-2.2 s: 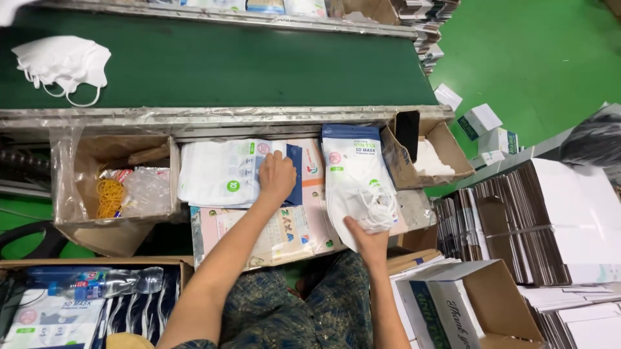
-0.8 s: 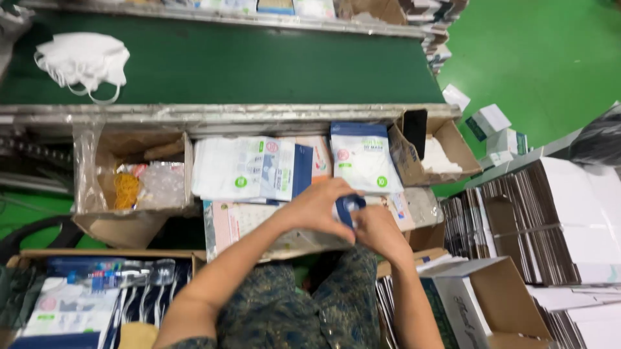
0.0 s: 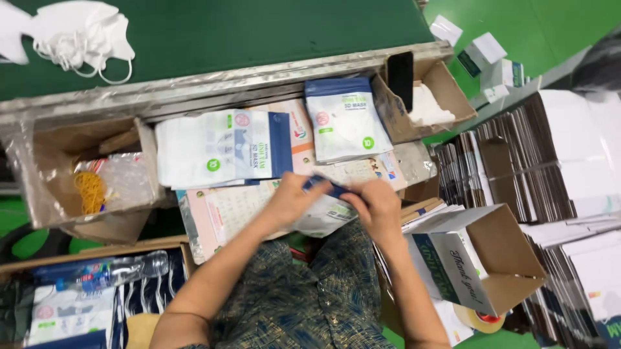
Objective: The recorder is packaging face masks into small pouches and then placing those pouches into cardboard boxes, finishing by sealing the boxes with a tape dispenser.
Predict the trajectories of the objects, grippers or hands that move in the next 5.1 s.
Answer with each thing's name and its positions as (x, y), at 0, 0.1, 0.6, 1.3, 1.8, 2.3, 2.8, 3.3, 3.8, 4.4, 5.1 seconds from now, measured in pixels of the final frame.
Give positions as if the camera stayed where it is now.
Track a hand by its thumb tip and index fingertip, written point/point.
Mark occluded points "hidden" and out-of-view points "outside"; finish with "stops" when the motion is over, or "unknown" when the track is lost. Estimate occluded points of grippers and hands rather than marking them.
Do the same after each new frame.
white and blue mask pouch: (322, 207) (325, 189) (345, 112) (369, 164) (471, 216) (452, 246) (457, 257) hidden hidden hidden hidden
stack of filled mask pouches: (345, 120) (345, 120) (344, 120) (365, 170) (464, 221) (447, 248) (453, 259) hidden hidden hidden hidden
white printed cardboard box: (473, 260) (473, 260) (473, 260) (473, 260) (463, 252) (455, 245) (459, 245) (457, 226) (451, 230) (431, 249) (431, 244)
orange tape dispenser: (482, 316) (482, 316) (482, 316) (482, 316) (482, 316) (482, 316) (482, 316) (482, 316) (482, 277) (486, 285) (470, 272)
left hand: (328, 182)/(327, 182) (318, 147)/(316, 157) (339, 110)/(323, 104) (356, 188)/(340, 121) (415, 195)/(424, 159) (419, 261)/(425, 217) (446, 236)/(449, 225) (437, 231)/(431, 190) (439, 218)/(433, 192) (453, 232)/(460, 217) (472, 220)/(458, 226)
right hand: (347, 195)/(360, 181) (357, 172)/(383, 139) (353, 118)/(374, 105) (363, 182)/(364, 163) (470, 241)/(485, 251) (446, 253)/(452, 238) (495, 267)/(484, 273) (478, 226)/(495, 217) (452, 269)/(473, 270) (516, 312)/(509, 300) (494, 291)/(483, 283)

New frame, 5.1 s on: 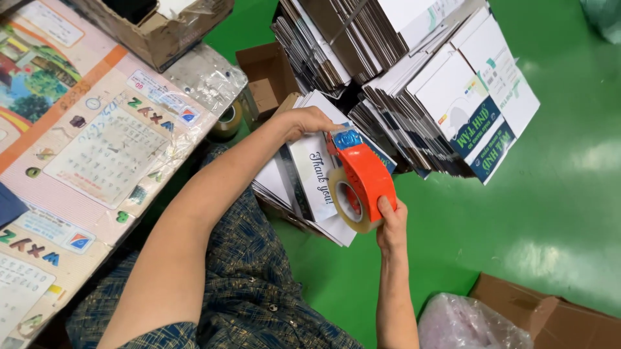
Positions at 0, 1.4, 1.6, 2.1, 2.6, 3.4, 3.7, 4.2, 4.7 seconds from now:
white printed cardboard box: (315, 174) (323, 176) (322, 169) (323, 158) (329, 140) hidden hidden hidden hidden
orange tape dispenser: (361, 184) (357, 172) (352, 167) (375, 225) (364, 230) (377, 253) (397, 262) (411, 192) (454, 200)
white printed cardboard box: (312, 184) (312, 184) (312, 184) (312, 184) (312, 184) (312, 184) (331, 159) (360, 155) (361, 157)
left hand: (346, 128)/(336, 140) (322, 134)/(310, 119) (315, 126)/(323, 114) (302, 141)/(311, 120) (343, 174)/(355, 149) (355, 42)/(353, 32) (289, 199)/(317, 177) (347, 130)/(343, 127) (342, 180)/(340, 162)
right hand: (384, 199)/(375, 189) (377, 171)/(366, 174) (372, 163)/(363, 166) (387, 242)/(380, 235) (348, 236)/(360, 229) (362, 259)/(368, 251) (379, 267)/(383, 263) (359, 196)/(383, 187) (388, 113)/(408, 103)

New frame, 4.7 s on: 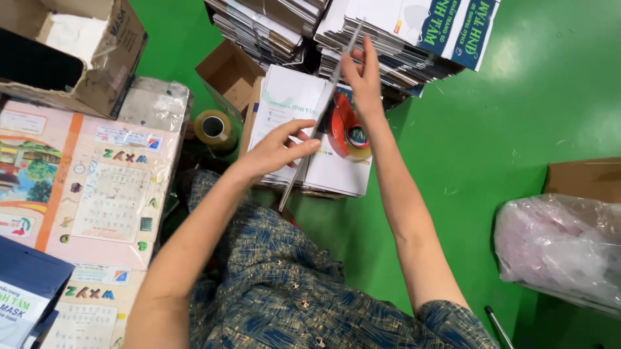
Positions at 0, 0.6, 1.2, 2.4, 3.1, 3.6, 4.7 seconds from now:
orange tape dispenser: (349, 131) (349, 131) (349, 131) (392, 119) (286, 139) (296, 136) (311, 131)
white printed cardboard box: (322, 116) (294, 121) (308, 107) (299, 137) (301, 156) (304, 154) (288, 165)
left hand: (314, 146)/(314, 128) (245, 56)/(238, 71) (295, 131)/(249, 46) (273, 109)/(256, 76) (236, 98)/(257, 103) (253, 112)/(260, 107) (264, 95)/(274, 95)
right hand: (346, 58)/(366, 37) (364, 118)/(353, 67) (318, 104)/(312, 87) (419, 120)/(418, 110) (306, 104)/(308, 105) (303, 101)/(308, 107) (360, 103)/(345, 97)

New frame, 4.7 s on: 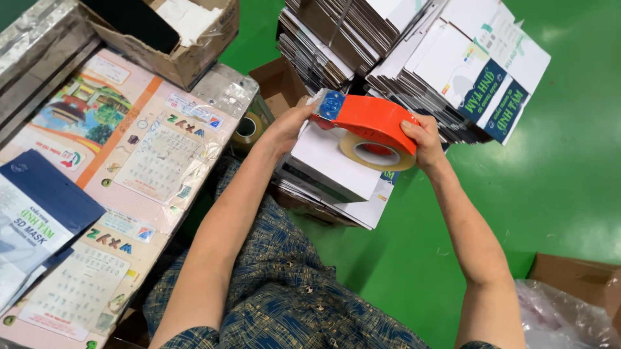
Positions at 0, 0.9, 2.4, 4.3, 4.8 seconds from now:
orange tape dispenser: (374, 129) (352, 126) (419, 171) hidden hidden
white printed cardboard box: (332, 163) (336, 167) (348, 133) (369, 128) (293, 147)
left hand: (318, 101)/(325, 103) (309, 125)/(311, 126) (312, 139)/(335, 118) (241, 147)/(240, 145) outside
right hand: (405, 124)/(390, 118) (366, 108)/(366, 122) (411, 172)/(428, 170) (370, 165)/(381, 148) (293, 123)/(295, 104)

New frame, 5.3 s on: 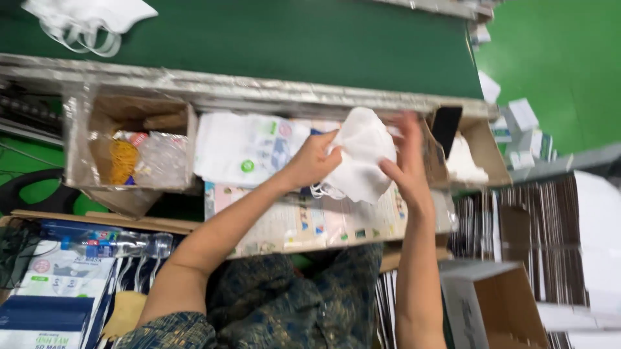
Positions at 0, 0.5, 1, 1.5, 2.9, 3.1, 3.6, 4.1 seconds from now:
stack of white face masks: (359, 155) (406, 200) (380, 223) (375, 245) (369, 197) hidden hidden hidden
white and blue mask pouch: (252, 148) (252, 148) (252, 148) (252, 148) (334, 179) (375, 210) (378, 218) (373, 219)
left hand: (338, 147)/(348, 133) (336, 215)/(351, 196) (370, 233)/(374, 202) (372, 250)/(388, 228) (370, 198)/(373, 167) (396, 229)/(396, 172) (401, 223)/(407, 203) (385, 188)/(386, 181)
right hand: (375, 166)/(393, 124) (412, 209)/(424, 199) (376, 235)/(415, 201) (367, 215)/(375, 186) (378, 202)/(382, 187) (404, 221)/(405, 218) (416, 231)/(413, 215) (405, 222)/(441, 194)

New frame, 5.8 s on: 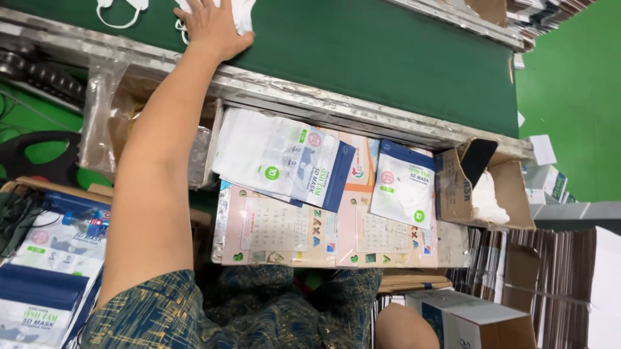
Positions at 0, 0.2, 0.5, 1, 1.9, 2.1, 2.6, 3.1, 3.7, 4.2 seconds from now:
stack of white face masks: hidden (232, 11) (343, 157) (427, 248) (345, 249) (348, 275) (397, 235) (373, 226) (392, 246) hidden
white and blue mask pouch: (283, 160) (283, 160) (283, 160) (283, 160) (283, 160) (283, 160) (314, 186) (329, 209) (355, 238) (349, 264)

